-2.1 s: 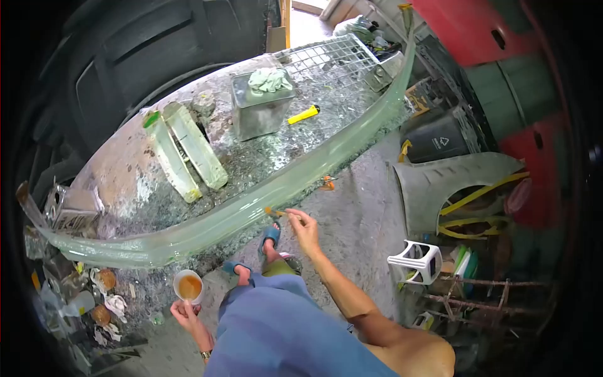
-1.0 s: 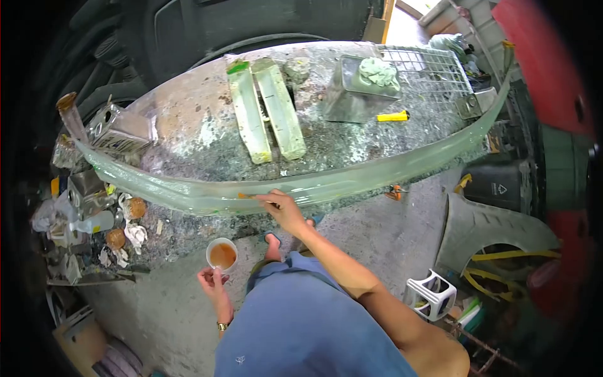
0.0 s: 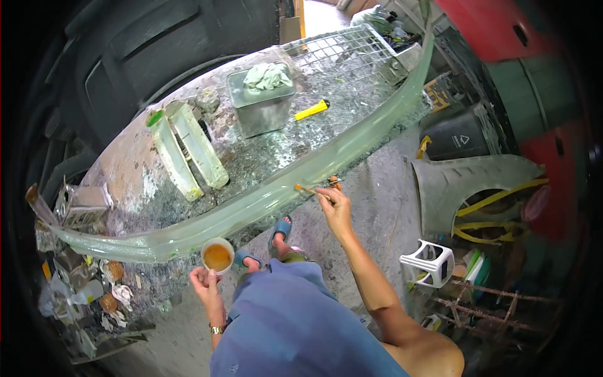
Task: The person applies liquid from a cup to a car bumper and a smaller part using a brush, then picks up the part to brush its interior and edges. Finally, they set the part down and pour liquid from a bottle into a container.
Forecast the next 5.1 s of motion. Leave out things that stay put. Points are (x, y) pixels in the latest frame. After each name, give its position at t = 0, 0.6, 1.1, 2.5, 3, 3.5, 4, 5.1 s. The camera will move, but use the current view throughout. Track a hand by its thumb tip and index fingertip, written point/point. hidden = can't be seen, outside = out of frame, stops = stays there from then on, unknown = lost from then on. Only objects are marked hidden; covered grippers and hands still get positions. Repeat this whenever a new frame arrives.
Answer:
plastic cup of amber liquid: (218, 255) (261, 223) (218, 262) (171, 301) (167, 285) (159, 304) (157, 303) (132, 294)
small wooden-handled brush: (307, 190) (337, 176) hidden (148, 257) (170, 274) (143, 279) (172, 268) (203, 259)
left hand: (210, 269)/(203, 268) (254, 236)/(240, 228) (211, 276)/(204, 275) (168, 319)/(164, 318) (163, 304)/(154, 301) (158, 322)/(153, 321) (158, 321)/(154, 321) (119, 307)/(118, 296)
right hand: (321, 196)/(320, 189) (353, 183)/(351, 178) (341, 155)/(342, 156) (149, 242)/(149, 246) (175, 263)/(175, 265) (149, 271)/(148, 269) (181, 258)/(179, 260) (220, 266)/(219, 260)

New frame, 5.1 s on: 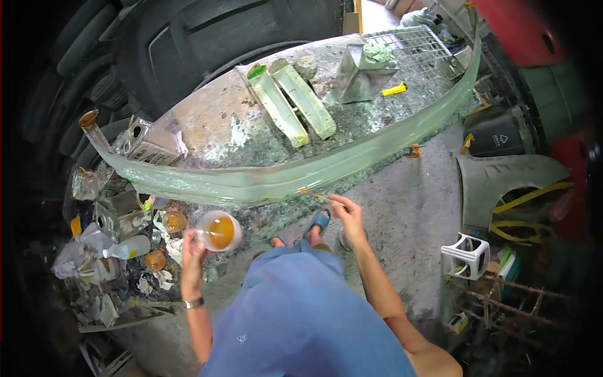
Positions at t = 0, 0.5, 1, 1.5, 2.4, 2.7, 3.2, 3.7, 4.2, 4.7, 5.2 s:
plastic cup of amber liquid: (220, 232) (234, 239) (237, 228) (236, 228) (233, 228) stops
small wooden-handled brush: (316, 195) (293, 185) (331, 180) (257, 195) (336, 171) (365, 157) (404, 145) (397, 144) (406, 157) (441, 133) (436, 149)
left hand: (202, 243)/(200, 233) (224, 249)/(218, 242) (226, 237)/(220, 230) (226, 236)/(221, 232) (219, 236)/(220, 236) (220, 236)/(220, 236) (218, 237)/(219, 236) (215, 259)/(213, 255) (245, 262)/(241, 262) (258, 264)/(255, 265) (311, 243)/(306, 246)
right hand: (336, 201)/(331, 196) (310, 187)/(305, 186) (335, 191)/(336, 185) (257, 207)/(258, 196) (349, 171)/(343, 172) (377, 156)/(373, 157) (408, 150)/(406, 149) (404, 149)/(402, 145) (407, 166)/(408, 160) (446, 139)/(444, 137) (447, 161)/(444, 157)

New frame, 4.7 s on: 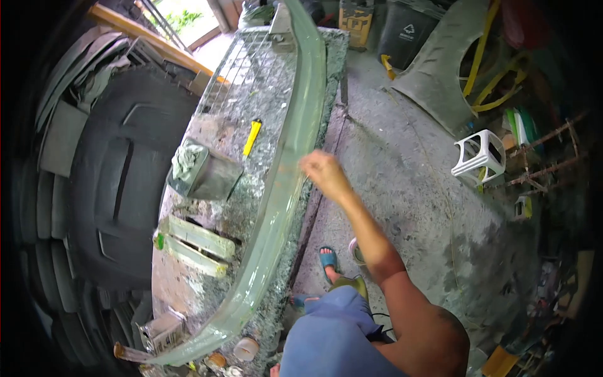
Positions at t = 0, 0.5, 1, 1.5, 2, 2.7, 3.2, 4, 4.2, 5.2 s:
small wooden-handled brush: (293, 167) (315, 172) (337, 167) (362, 184) (367, 182) (251, 291) (240, 367) (237, 352) (235, 363) (241, 375)
short fiberglass part with bright green end: (189, 257) (189, 257) (189, 257) (189, 256) (155, 263) outside outside outside outside outside
left hand: (279, 358)/(280, 357) (263, 358)/(266, 358) (183, 270)/(187, 268) (183, 261)/(184, 264) (154, 273)/(156, 270) outside outside outside outside outside
right hand: (305, 166)/(302, 163) (336, 174)/(332, 169) (358, 170)/(356, 166) (380, 189)/(375, 188) (383, 187)/(379, 185) (277, 296)/(268, 285) (241, 368)/(238, 366) (238, 345)/(238, 346) (235, 358)/(234, 357) (245, 373)/(240, 374)

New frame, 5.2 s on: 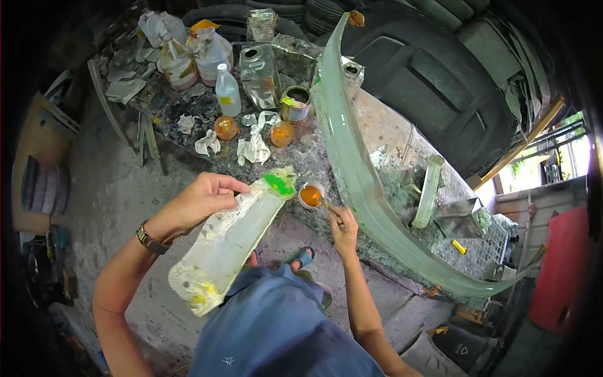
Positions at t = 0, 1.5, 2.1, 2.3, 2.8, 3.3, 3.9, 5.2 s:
small wooden-handled brush: (327, 206) (303, 214) (297, 214) (296, 216) (297, 215) (296, 218) (303, 222) (310, 238)
short fiberglass part with bright green end: (234, 240) (241, 260) (234, 266) (233, 265) (235, 266) (230, 262) (226, 263) (212, 273)
left hand: (237, 206)/(250, 191) (236, 243)/(256, 200) (230, 244)/(254, 201) (231, 244)/(255, 200) (232, 245)/(257, 201) (230, 238)/(253, 194) (228, 240)/(249, 199) (221, 242)/(242, 202)
right hand: (333, 217)/(333, 209) (317, 248)/(310, 224) (312, 243)/(306, 231) (310, 245)/(303, 231) (309, 243)/(303, 227) (306, 245)/(301, 231) (313, 245)/(308, 234) (326, 246)/(322, 239)

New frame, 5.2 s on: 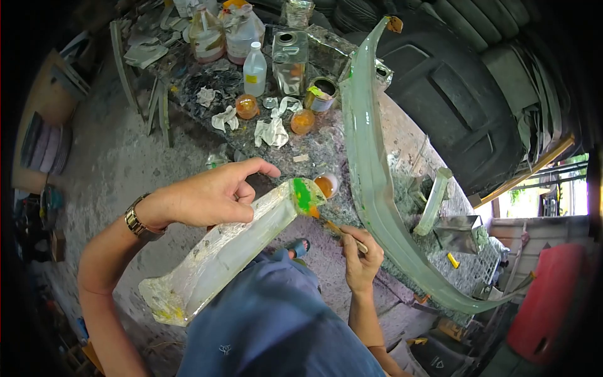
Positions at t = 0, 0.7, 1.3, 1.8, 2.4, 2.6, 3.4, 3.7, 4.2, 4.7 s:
small wooden-handled brush: (332, 226) (316, 217) (320, 216) (324, 221) (325, 221) (324, 219) (321, 211) (307, 205) (296, 225) (332, 188)
short fiberglass part with bright green end: (234, 249) (233, 253) (240, 253) (242, 256) (237, 261) (234, 260) (244, 235) (249, 238) (253, 219) (266, 186)
left hand: (250, 217)/(276, 179) (249, 222)/(276, 183) (254, 220)/(277, 179) (252, 225)/(277, 182) (248, 237)/(276, 188) (244, 237)/(272, 186) (242, 222)/(269, 172) (246, 225)/(271, 174) (246, 209)/(263, 163) (253, 184)/(255, 170)
right hand: (346, 236)/(344, 228) (323, 225)/(322, 218) (328, 223)/(330, 215) (333, 226)/(333, 221) (333, 223)/(336, 216) (335, 222)/(337, 215) (324, 225)/(328, 213) (308, 216)/(310, 207) (317, 246)/(316, 234) (332, 188)/(332, 186)

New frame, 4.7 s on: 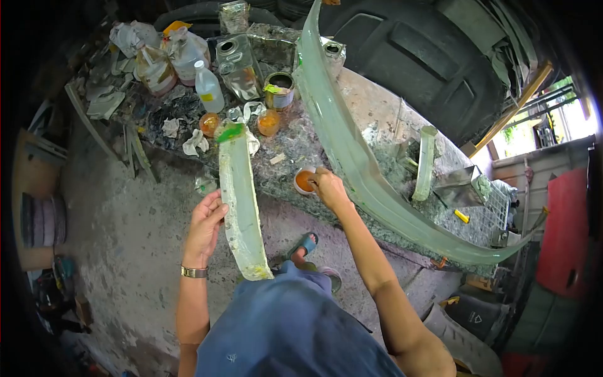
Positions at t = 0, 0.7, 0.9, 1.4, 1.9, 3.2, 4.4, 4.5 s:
small wooden-handled brush: (312, 181) (317, 169) (310, 194) (310, 215) (331, 154) (336, 161) (323, 218) (330, 197)
short fiberglass part with bright green end: (240, 202) (285, 192) (290, 194) (288, 201) (290, 206) (293, 201) (275, 188) (273, 189)
left hand: (227, 204)/(226, 189) (272, 196)/(271, 185) (275, 200)/(274, 188) (273, 208)/(271, 194) (275, 217)/(275, 200) (276, 208)/(276, 192) (262, 191)/(261, 178) (259, 190)/(258, 177)
right hand: (312, 182)/(312, 179) (334, 183)/(335, 174) (317, 210)/(317, 198) (319, 228)/(316, 213) (334, 172)/(336, 159) (339, 167)/(338, 158) (337, 229)/(333, 221) (346, 205)/(343, 199)

